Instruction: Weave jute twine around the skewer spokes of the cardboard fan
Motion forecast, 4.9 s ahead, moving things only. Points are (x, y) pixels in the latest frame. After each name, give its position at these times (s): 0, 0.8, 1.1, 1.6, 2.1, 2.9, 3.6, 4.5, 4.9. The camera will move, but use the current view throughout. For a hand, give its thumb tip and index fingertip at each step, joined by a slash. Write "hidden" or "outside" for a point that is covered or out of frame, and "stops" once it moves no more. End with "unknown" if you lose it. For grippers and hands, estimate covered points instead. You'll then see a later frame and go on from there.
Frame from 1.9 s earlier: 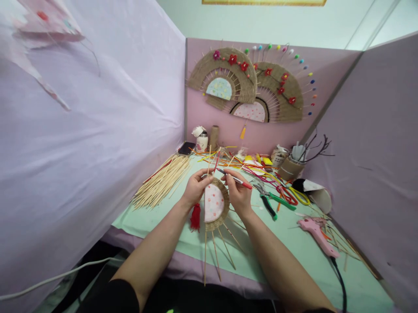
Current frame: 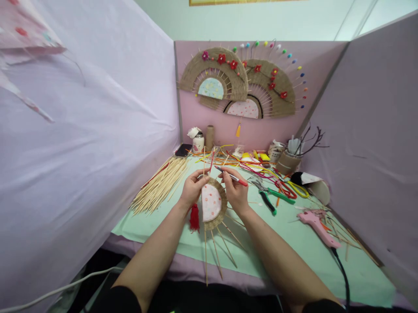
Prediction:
cardboard fan with skewer spokes and red tassel: (213, 203) (204, 192) (206, 190) (215, 184) (224, 179) (209, 174) (205, 173) (201, 169) (199, 168)
red and silver craft pen: (234, 177) hidden hidden hidden hidden hidden hidden (246, 194) (246, 194)
left hand: (210, 178)/(209, 170) (198, 171)/(195, 167) (198, 171)/(196, 169) (195, 168)/(199, 170) (208, 175)/(209, 171) (212, 180)/(213, 178) (208, 177)/(209, 176) (204, 173)/(205, 172) (202, 171)/(204, 171)
right hand: (226, 174)/(220, 168) (252, 166)/(243, 170) (246, 171)/(238, 170) (253, 170)/(247, 169) (264, 168)/(257, 166) (251, 186)/(247, 180) (251, 193)/(244, 188) (242, 182)/(239, 180) (236, 181)/(231, 180)

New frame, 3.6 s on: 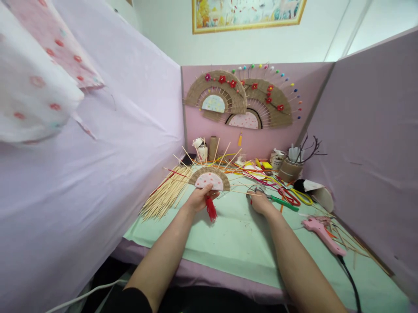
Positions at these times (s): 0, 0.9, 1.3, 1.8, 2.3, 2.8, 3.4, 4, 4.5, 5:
right hand: (254, 200)/(247, 196) (245, 189)/(242, 187) (239, 188)/(234, 187) (248, 181)/(246, 181) (242, 170)/(240, 169) (229, 166)/(228, 169) (229, 168)/(230, 170) (232, 167)/(234, 170) (226, 188)/(229, 194) (227, 188)/(227, 187)

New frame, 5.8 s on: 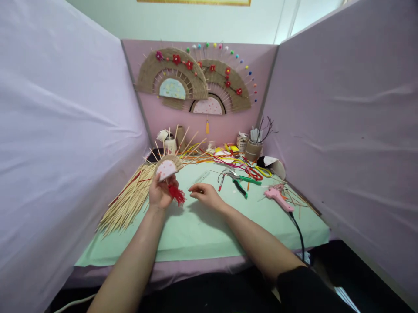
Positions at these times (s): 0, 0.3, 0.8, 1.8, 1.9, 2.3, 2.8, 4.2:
cardboard fan with skewer spokes and red tassel: (168, 167) (166, 170) (169, 170) (195, 193) (194, 195) (186, 198) (178, 195) (182, 191)
left hand: (161, 171)/(165, 170) (160, 174)/(163, 175) (162, 174)/(164, 174) (189, 188)/(191, 188) (190, 189)/(192, 190) (189, 191)/(190, 198) (185, 195)/(179, 208) (185, 198)/(179, 211)
right hand: (190, 193)/(189, 191) (210, 185)/(215, 182) (217, 180)/(216, 177) (245, 163)/(245, 160) (246, 161)/(248, 159) (214, 147)/(215, 149) (200, 146)/(197, 143) (219, 134)/(220, 134)

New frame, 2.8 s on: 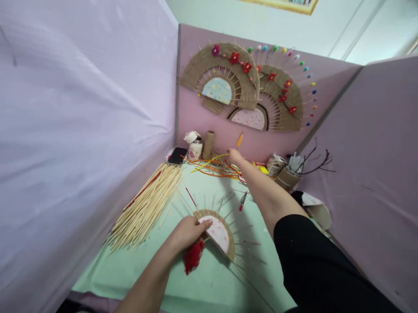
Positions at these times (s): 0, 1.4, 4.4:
cardboard fan with skewer spokes and red tassel: (216, 231) (218, 222) (228, 251)
ball of jute twine: hidden (217, 158) (279, 114)
right hand: (230, 158)/(226, 153) (257, 152)/(258, 151) (287, 110)/(263, 112)

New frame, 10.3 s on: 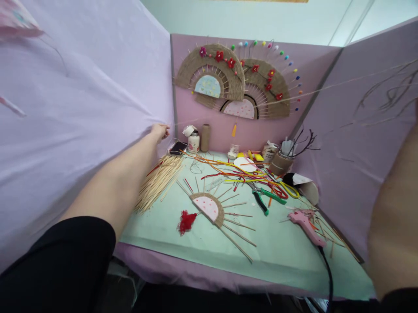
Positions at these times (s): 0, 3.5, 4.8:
length of jute twine: (287, 96) (190, 111) (221, 125)
left hand: (169, 125)/(172, 127) (186, 95)/(189, 89) (193, 114)/(193, 116)

